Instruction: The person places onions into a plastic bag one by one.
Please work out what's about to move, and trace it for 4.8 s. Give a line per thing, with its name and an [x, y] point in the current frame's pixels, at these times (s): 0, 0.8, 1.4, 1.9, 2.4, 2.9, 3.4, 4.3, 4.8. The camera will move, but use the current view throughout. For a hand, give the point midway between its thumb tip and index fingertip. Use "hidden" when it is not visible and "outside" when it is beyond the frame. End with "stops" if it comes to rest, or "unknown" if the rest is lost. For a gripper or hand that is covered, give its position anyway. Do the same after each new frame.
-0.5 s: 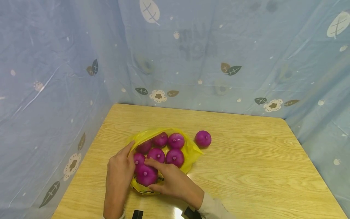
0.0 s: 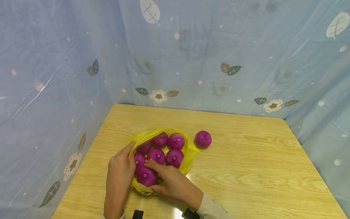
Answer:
right hand: [146, 177] [145, 179] [164, 157] [193, 145] [214, 145] [225, 145] [223, 141] [209, 139] [204, 140]

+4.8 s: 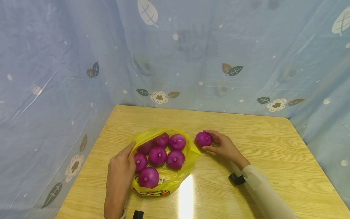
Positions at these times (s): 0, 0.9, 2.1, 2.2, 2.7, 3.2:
purple onion: [203, 140] [202, 137] [183, 154] [180, 156] [171, 167] [167, 172]
right hand: [205, 141] [204, 138] [183, 155] [181, 157] [171, 169] [166, 173]

